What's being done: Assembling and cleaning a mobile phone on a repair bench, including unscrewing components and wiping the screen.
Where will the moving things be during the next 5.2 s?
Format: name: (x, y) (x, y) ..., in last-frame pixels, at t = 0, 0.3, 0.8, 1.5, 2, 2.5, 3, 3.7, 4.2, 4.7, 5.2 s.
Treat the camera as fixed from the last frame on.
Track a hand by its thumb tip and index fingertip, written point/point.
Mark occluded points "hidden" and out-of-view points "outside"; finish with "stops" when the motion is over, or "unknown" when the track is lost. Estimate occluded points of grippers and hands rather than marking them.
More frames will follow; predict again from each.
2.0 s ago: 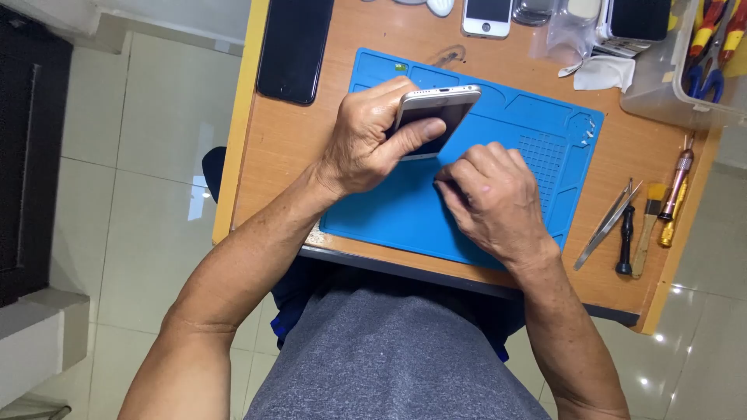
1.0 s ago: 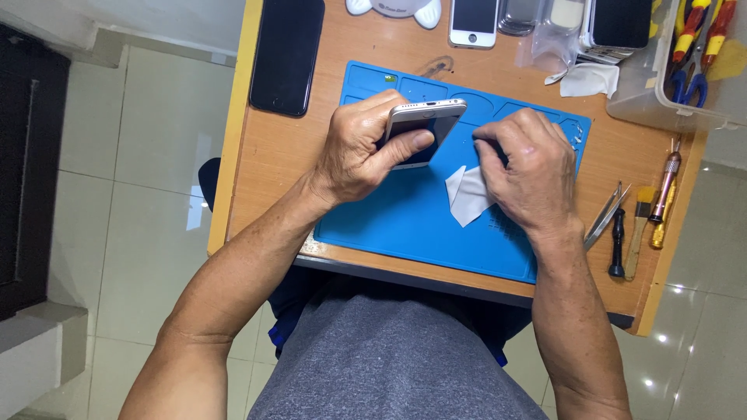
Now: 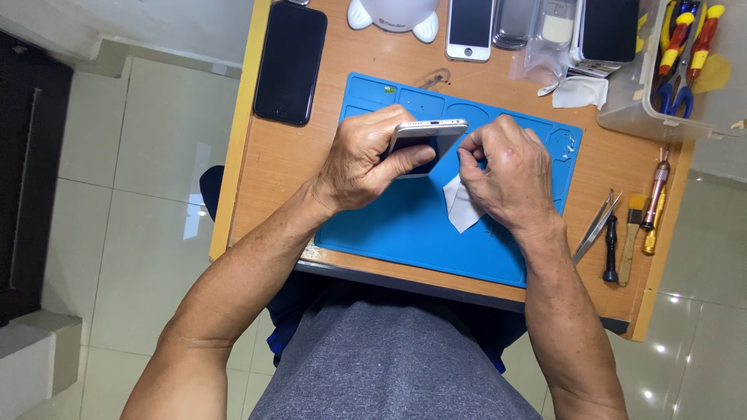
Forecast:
white smartphone: (425, 144) (434, 157) (433, 172) (433, 171) (431, 171) (431, 169) (430, 170) (431, 162) (431, 163) (425, 169) (422, 185)
left hand: (433, 145)/(423, 151) (440, 166)/(431, 170) (442, 185)/(427, 178) (441, 183)/(426, 177) (442, 182)/(420, 176) (442, 181)/(422, 175) (442, 180)/(419, 176) (440, 174)/(417, 174) (439, 175)/(428, 170) (441, 181)/(433, 176) (438, 187)/(439, 185)
right hand: (462, 149)/(468, 151) (486, 138)/(493, 141) (465, 153)/(473, 162) (471, 156)/(483, 159) (464, 156)/(474, 161) (468, 152)/(475, 162) (467, 153)/(472, 163) (462, 155)/(465, 154) (464, 159)/(466, 152) (461, 166)/(460, 160) (451, 182)/(456, 177)

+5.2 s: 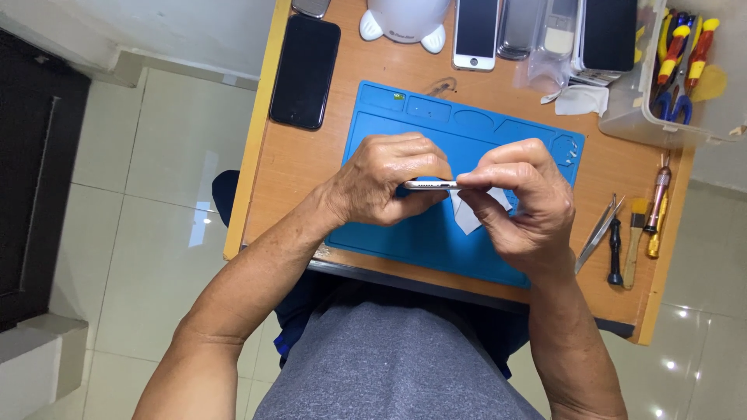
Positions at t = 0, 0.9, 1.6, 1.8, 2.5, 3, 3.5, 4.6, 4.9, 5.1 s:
white smartphone: (432, 186) (412, 173) (428, 159) stops
black precision screwdriver: (615, 249) (615, 249) (685, 215) (699, 153) (544, 74) (528, 76) (525, 80) (525, 85) stops
left hand: (447, 187)/(448, 186) (438, 182)/(442, 176) (440, 170)/(438, 165) (440, 168)/(441, 153) (442, 171)/(439, 167) stops
right hand: (460, 183)/(465, 177) (630, 238)/(641, 232) (680, 226)/(698, 213) (695, 161)/(703, 149) (517, 85)/(533, 73) (506, 91)/(529, 78) (503, 92)/(527, 80) (502, 89)/(521, 80) (502, 101)/(514, 91) (500, 104)/(522, 64)

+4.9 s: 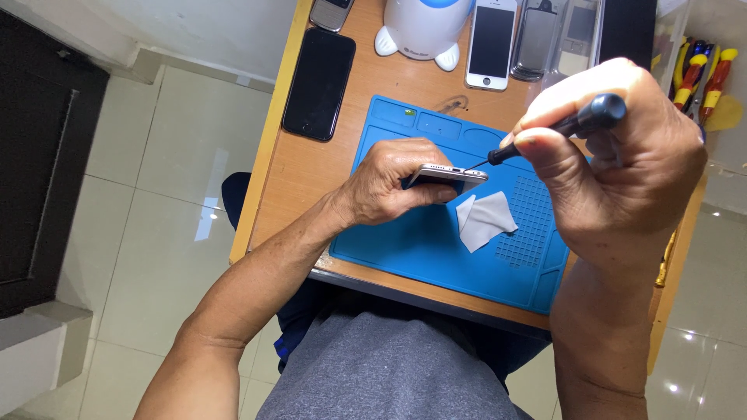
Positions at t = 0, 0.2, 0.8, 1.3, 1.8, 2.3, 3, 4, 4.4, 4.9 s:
black precision screwdriver: (552, 132) (552, 135) (542, 125) (542, 131) (538, 129) (542, 126) stops
right hand: (523, 134)/(535, 122) (521, 139)/(545, 97) (513, 126)/(533, 46) (507, 118)/(512, 74) (503, 110)/(507, 73) (504, 105)/(509, 67) (522, 117)/(519, 55) (507, 120)/(515, 76) (505, 111)/(522, 91) (510, 119)/(529, 97)

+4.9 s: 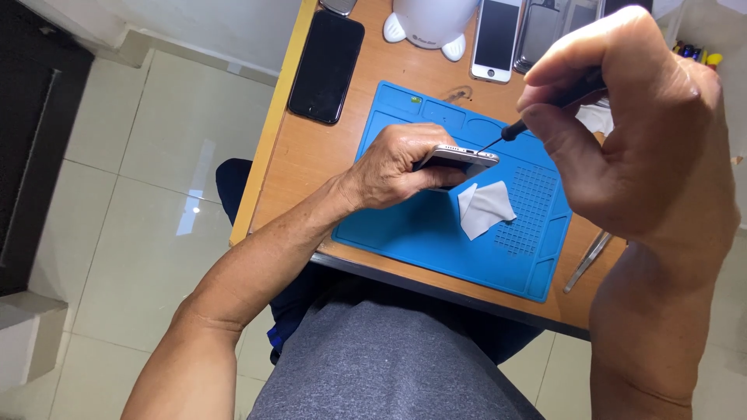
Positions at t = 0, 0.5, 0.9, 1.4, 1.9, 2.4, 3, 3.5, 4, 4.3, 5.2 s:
black precision screwdriver: (557, 100) (558, 101) (561, 102) (563, 99) (553, 108) (552, 113) (551, 115) (551, 116) (561, 112) stops
right hand: (525, 100)/(546, 76) (515, 96)/(556, 87) (540, 94)/(551, 81) (530, 90)/(564, 82) (544, 109)/(534, 67) (540, 119)/(533, 87) (540, 117)/(529, 89) (530, 104)/(534, 87) (536, 101)/(534, 83) (540, 112)/(532, 75) (545, 102)/(543, 71)

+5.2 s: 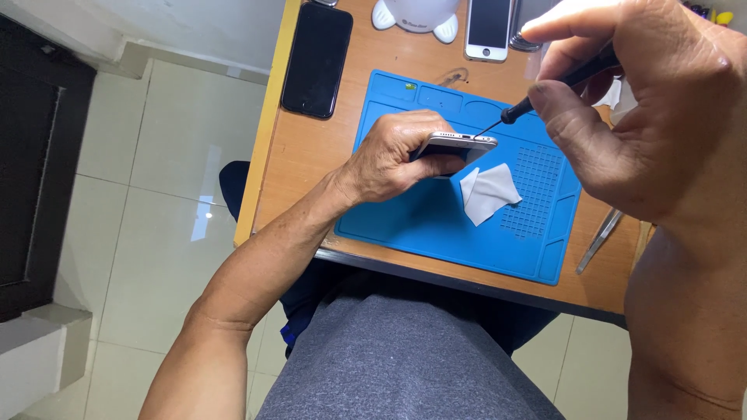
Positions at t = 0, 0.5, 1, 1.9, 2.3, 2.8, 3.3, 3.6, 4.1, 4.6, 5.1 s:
black precision screwdriver: (559, 83) (553, 87) (555, 85) (547, 116) (544, 116) (546, 107) stops
left hand: (463, 164)/(455, 160) (461, 164)/(455, 160) (461, 164)/(454, 164) (466, 166)/(472, 162) stops
right hand: (540, 76)/(535, 42) (523, 88)/(529, 62) (519, 76)/(539, 83) (522, 105)/(525, 107) (513, 93)/(516, 111) (498, 106)/(540, 90) (503, 97)/(529, 87) (522, 112)/(523, 83) (505, 97)/(527, 84) (516, 92)/(524, 81) (518, 100)/(521, 70)

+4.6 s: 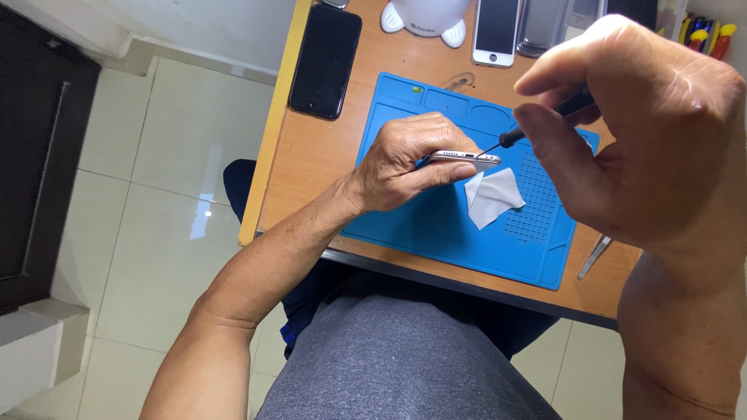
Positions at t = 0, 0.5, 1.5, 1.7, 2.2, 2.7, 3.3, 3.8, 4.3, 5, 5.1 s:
white smartphone: (461, 161) (461, 160) (461, 159) (461, 160) (459, 161) (442, 166) (425, 173) (419, 197) (412, 209) stops
black precision screwdriver: (554, 113) (556, 111) (556, 114) (556, 112) (568, 103) (589, 101) (557, 127) (531, 183) (543, 189) stops
left hand: (472, 170)/(478, 164) (471, 171)/(478, 163) (471, 169)/(479, 161) (471, 169)/(479, 160) (470, 161)/(479, 149) (459, 139)/(468, 134) (453, 121)/(437, 140) (465, 170)/(457, 177) (461, 202)/(444, 198) (456, 208)/(444, 205) (456, 207)/(444, 204)
right hand: (526, 97)/(535, 86) (528, 104)/(532, 75) (544, 119)/(525, 84) (533, 105)/(531, 76) (541, 81)/(542, 65) (570, 89)/(591, 42) (543, 118)/(552, 107) (523, 172)/(524, 171) (469, 191)/(458, 188) (466, 196)/(461, 198) (469, 196)/(463, 196)

